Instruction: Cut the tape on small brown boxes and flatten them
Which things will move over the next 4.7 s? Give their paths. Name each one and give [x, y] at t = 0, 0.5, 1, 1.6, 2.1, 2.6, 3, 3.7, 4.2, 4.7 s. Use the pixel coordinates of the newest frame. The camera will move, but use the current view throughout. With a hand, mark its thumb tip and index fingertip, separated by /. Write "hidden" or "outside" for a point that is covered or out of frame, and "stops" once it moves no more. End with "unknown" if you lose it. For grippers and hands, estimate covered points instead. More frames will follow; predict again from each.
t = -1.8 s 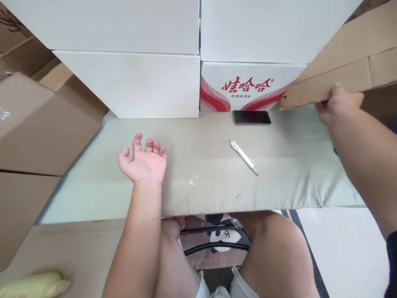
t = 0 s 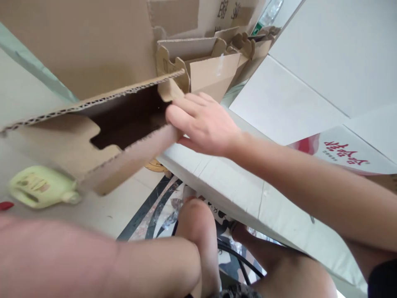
small brown taped box: [105, 132] [330, 179] outside [367, 195] [359, 169] outside [379, 193] outside outside outside
white utility knife: [319, 200] [319, 200] [319, 200] [319, 200] [319, 200] [319, 200] [319, 200] outside [366, 220] outside
right hand: [166, 126]/[176, 125] [323, 194]/[329, 188] [358, 199]/[357, 191] [354, 200]/[331, 186] [348, 200]/[321, 176] [341, 211]/[343, 190] [353, 219]/[346, 213] [382, 201]/[384, 206] [377, 208]/[378, 209] outside

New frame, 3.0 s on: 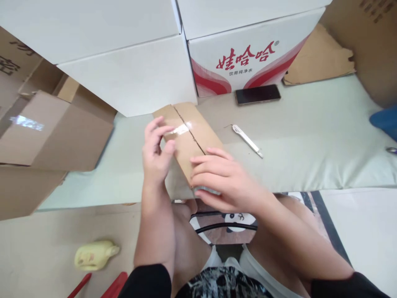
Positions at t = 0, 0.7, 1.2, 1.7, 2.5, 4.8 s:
small brown taped box: [189, 145] [210, 150] [218, 153] [217, 151] [216, 154] [221, 151]
white utility knife: [247, 141] [304, 125] [265, 148] [314, 133] [265, 157] hidden
left hand: [171, 141]/[167, 132] [197, 155]/[199, 138] [207, 155]/[210, 138] [204, 153]/[205, 137] [203, 150]/[206, 138] [183, 154]/[188, 138]
right hand: [200, 184]/[196, 179] [254, 121]/[263, 123] [239, 140]/[237, 143] [313, 110]/[284, 129] [235, 148]/[228, 153] [260, 126]/[252, 107]

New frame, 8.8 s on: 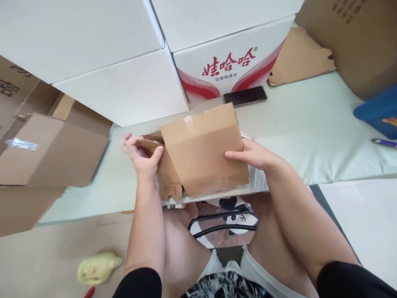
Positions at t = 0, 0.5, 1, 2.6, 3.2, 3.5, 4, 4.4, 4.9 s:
small brown taped box: [200, 153] outside [300, 53] stops
small brown box with shiny tape: [53, 151] [53, 151] [53, 151] [165, 150] [210, 128] [217, 136] [207, 139] [198, 136] [199, 138]
right hand: [224, 157]/[220, 149] [375, 98]/[354, 94] [309, 49]/[292, 73] [167, 175]/[163, 172] [264, 126]/[258, 106] [267, 141]/[253, 138] [282, 126]/[249, 110] [244, 147]/[224, 132] [233, 145]/[228, 128]

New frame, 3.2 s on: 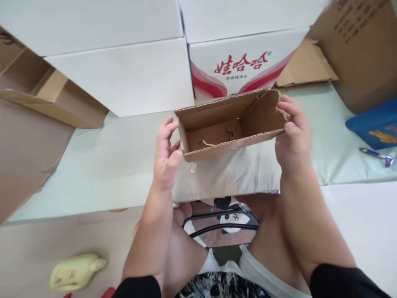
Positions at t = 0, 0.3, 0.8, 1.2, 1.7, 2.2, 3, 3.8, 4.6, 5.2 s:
small brown box with shiny tape: [231, 124] [240, 133] [231, 135] [223, 131] [218, 134] [218, 136] [218, 132] stops
left hand: [180, 157]/[175, 126] [197, 153]/[196, 127] [183, 160]/[178, 132] [183, 146]/[175, 120] [197, 146]/[186, 127] [193, 147]/[178, 126] [188, 137]/[182, 129] stops
right hand: [283, 127]/[277, 107] [289, 141]/[269, 138] [306, 127]/[272, 110] [271, 144]/[244, 129] [256, 142]/[246, 126] [253, 134]/[249, 121] [244, 144]/[235, 137] [246, 141]/[246, 140] [254, 123]/[257, 120] [252, 122]/[252, 121]

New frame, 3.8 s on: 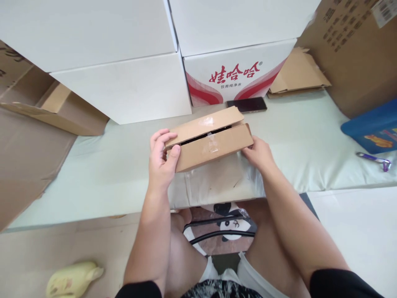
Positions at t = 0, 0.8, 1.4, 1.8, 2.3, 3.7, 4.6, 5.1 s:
white utility knife: hidden [252, 112] [248, 112] [245, 111] [240, 107] [272, 115] [253, 151] [252, 151]
right hand: [242, 146]/[242, 145] [247, 129]/[251, 125] [245, 128]/[246, 126] [245, 129]/[246, 127] [241, 131]/[245, 128] [260, 130]/[263, 125] [214, 151]/[212, 147] [212, 151]/[210, 147]

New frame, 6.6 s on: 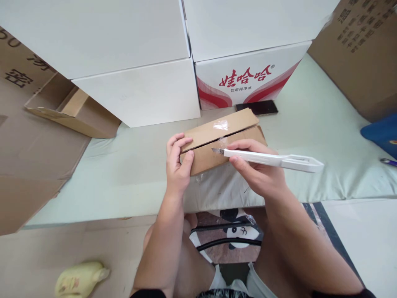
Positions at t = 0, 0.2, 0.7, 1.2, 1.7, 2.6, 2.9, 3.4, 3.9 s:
white utility knife: [270, 159] [267, 161] [258, 165] [260, 166] [267, 164] [273, 163] [271, 162] [285, 160] [288, 160]
right hand: [226, 156]/[224, 152] [223, 157]/[221, 153] [221, 158]/[219, 157] [222, 157]/[221, 159] [228, 153]/[226, 154] [230, 154]/[230, 154] [230, 154]/[228, 153] [237, 152]/[236, 153] [238, 152]/[237, 152]

